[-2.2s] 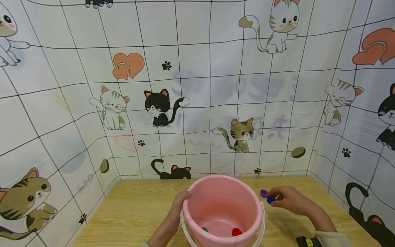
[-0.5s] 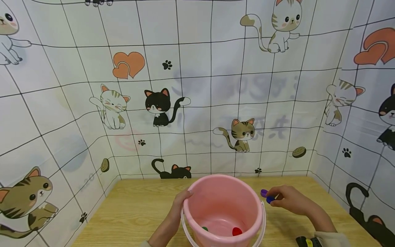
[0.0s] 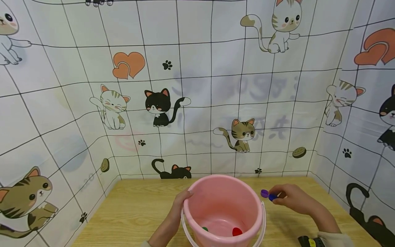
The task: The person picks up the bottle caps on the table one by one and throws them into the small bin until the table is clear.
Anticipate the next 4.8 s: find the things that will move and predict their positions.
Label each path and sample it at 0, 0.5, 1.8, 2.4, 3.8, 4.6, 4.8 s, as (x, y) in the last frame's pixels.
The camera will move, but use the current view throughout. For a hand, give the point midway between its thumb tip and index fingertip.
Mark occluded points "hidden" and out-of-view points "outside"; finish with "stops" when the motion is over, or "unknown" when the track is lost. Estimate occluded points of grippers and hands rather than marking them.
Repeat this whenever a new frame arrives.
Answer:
blue bottle cap: (272, 197) (274, 194) (270, 187) (259, 185) (216, 173) stops
right hand: (272, 199) (274, 196) (268, 188) (258, 187) (217, 177) stops

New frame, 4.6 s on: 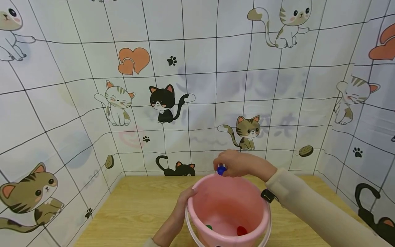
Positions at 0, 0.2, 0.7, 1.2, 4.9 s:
blue bottle cap: (221, 170) (221, 170) (221, 210) hidden hidden
purple bottle cap: (269, 193) (269, 193) (269, 193) (269, 193) (273, 204)
right hand: (223, 174) (223, 174) (224, 178) (229, 174) (268, 209)

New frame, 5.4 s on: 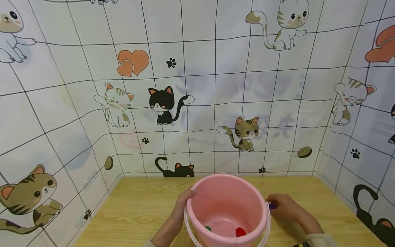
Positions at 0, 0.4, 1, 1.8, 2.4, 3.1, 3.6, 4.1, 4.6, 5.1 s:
purple bottle cap: (273, 205) (272, 204) (269, 200) (267, 196) (266, 194) (265, 193) stops
right hand: (269, 209) (269, 209) (266, 204) (265, 198) (264, 196) (262, 195) (261, 195) stops

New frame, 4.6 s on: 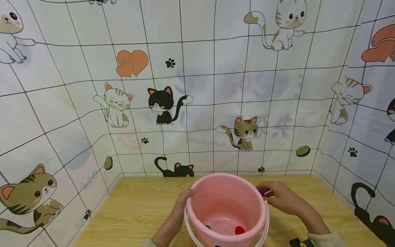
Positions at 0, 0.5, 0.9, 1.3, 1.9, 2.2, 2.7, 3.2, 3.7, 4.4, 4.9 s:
purple bottle cap: (262, 192) (262, 192) (262, 193) hidden hidden hidden (261, 191) (262, 179) (248, 164) (226, 169) (223, 175)
right hand: (258, 195) (259, 196) (259, 197) (259, 197) (259, 197) (258, 198) (257, 194) (260, 181) (248, 168) (226, 172) (224, 178)

